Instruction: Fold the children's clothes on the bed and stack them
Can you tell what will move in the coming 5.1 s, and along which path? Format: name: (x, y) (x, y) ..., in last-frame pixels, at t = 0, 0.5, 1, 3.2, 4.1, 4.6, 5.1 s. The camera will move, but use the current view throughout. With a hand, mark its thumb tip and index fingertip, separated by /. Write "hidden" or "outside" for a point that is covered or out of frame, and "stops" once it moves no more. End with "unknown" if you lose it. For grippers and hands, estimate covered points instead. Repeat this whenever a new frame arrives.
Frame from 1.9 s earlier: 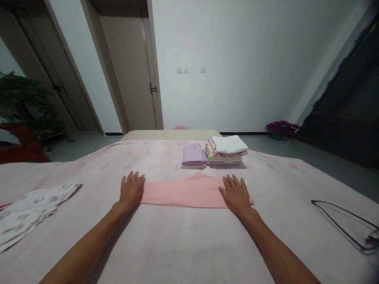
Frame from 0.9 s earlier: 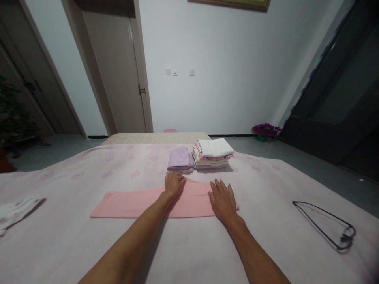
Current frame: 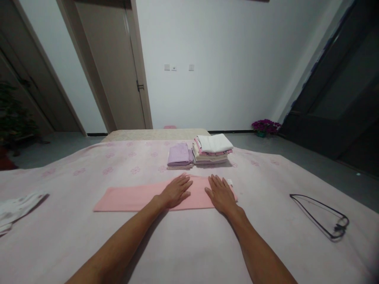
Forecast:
pink children's pants: (191, 197) (178, 194) (172, 195) (188, 191) stops
left hand: (189, 194)/(193, 182) (155, 193)/(158, 181) (113, 188)/(110, 181) (143, 213)/(142, 209) (139, 218)/(142, 219) (145, 222)/(145, 219) (141, 211)/(141, 213)
right hand: (206, 189)/(209, 178) (208, 188)/(210, 178) (208, 188)/(210, 178) (166, 195)/(164, 192) (163, 197)/(159, 194) (161, 201)/(155, 200) (162, 201)/(157, 198)

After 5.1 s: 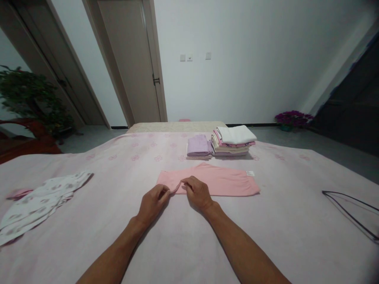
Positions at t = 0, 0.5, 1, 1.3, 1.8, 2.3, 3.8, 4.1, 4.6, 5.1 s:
pink children's pants: (210, 181) (211, 181) (214, 181) (208, 183) (221, 179) (222, 181) (215, 181) (190, 180) (190, 183) (184, 184)
left hand: (169, 192)/(169, 194) (169, 190)/(169, 191) (171, 191)/(169, 179) (178, 190)/(177, 176) (187, 191)/(193, 178) (194, 191)/(200, 187) (188, 172)/(187, 175) (163, 171)/(160, 173) (176, 183)/(178, 179) (170, 180)/(168, 170)
right hand: (186, 186)/(181, 183) (180, 179)/(179, 194) (185, 173)/(183, 174) (200, 162)/(197, 161) (234, 159)/(232, 160) (248, 177)/(246, 179) (242, 181)/(244, 182) (215, 180)/(215, 178) (210, 181)/(206, 173) (202, 191)/(200, 179)

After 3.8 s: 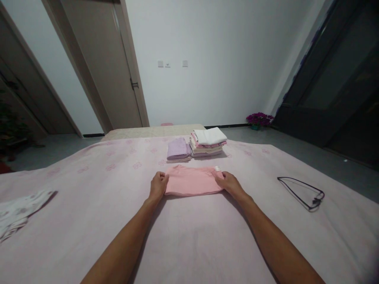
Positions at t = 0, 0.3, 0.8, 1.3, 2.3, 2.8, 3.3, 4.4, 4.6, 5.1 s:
pink children's pants: (192, 181) (168, 183) (168, 185) (163, 187) (166, 186) (164, 186) (165, 186) (168, 186) (165, 187) (156, 187)
left hand: (167, 175)/(166, 178) (140, 177)/(138, 179) (154, 187)/(156, 183) (148, 185)/(147, 175) stops
right hand: (215, 177)/(218, 178) (192, 179)/(192, 178) (186, 181)/(183, 174) (180, 192)/(178, 180) (185, 183)/(186, 175) (182, 175)/(180, 173) (185, 181)/(182, 173) (176, 190)/(175, 178) stops

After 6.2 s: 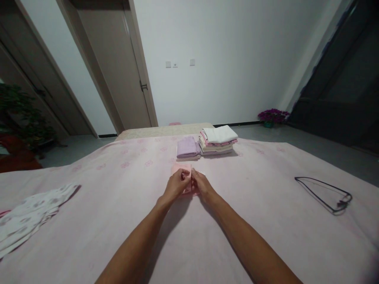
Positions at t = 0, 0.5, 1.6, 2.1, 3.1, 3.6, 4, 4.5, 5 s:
pink children's pants: (185, 174) (187, 177) (187, 179) (187, 182) (176, 135) (184, 142) (184, 143) (184, 145) (187, 144)
left hand: (191, 178)/(190, 176) (185, 191)/(188, 185) (186, 199)/(186, 183) (161, 189)/(163, 181) (162, 189)/(165, 182) stops
right hand: (190, 169)/(183, 174) (196, 180)/(193, 168) (194, 182)/(196, 170) (196, 180)/(206, 168) (182, 132)/(184, 129) (188, 134)/(191, 133) unknown

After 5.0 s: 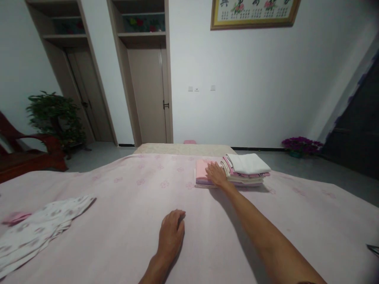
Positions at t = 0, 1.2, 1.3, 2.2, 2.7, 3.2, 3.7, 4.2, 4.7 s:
white patterned children's pants: (40, 226) (68, 206) (90, 198) (186, 245) (187, 244) (207, 234) (204, 259) (219, 229) (216, 261)
left hand: (180, 223)/(185, 215) (79, 202)/(77, 203) (93, 192)/(95, 192) (169, 233)/(170, 224) (178, 259)/(187, 238) (126, 235)/(126, 225) (132, 234)/(134, 234) (127, 224)/(131, 217) (126, 243)/(133, 232)
right hand: (208, 173)/(206, 168) (227, 225)/(224, 214) (228, 225)/(224, 213) (210, 235)/(206, 239) (192, 212)/(193, 209) (258, 186)/(251, 183) (278, 231)/(282, 237) (280, 230)/(271, 210) unknown

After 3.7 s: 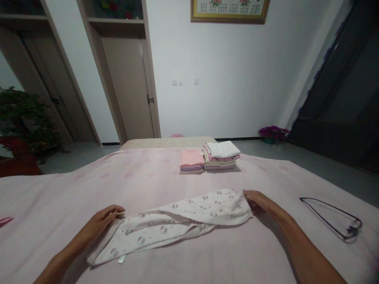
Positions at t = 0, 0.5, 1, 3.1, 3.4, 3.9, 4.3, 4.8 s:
white patterned children's pants: (181, 218) (191, 195) (191, 220) (190, 224) (191, 221) (192, 216) stops
left hand: (122, 214)/(124, 215) (116, 206)/(120, 200) (117, 221)/(123, 213) (124, 193)/(119, 199) (133, 186)/(129, 189) (131, 175)/(128, 176) (138, 181)/(138, 175) (167, 188)/(166, 179)
right hand: (241, 195)/(243, 199) (240, 193)/(237, 181) unknown

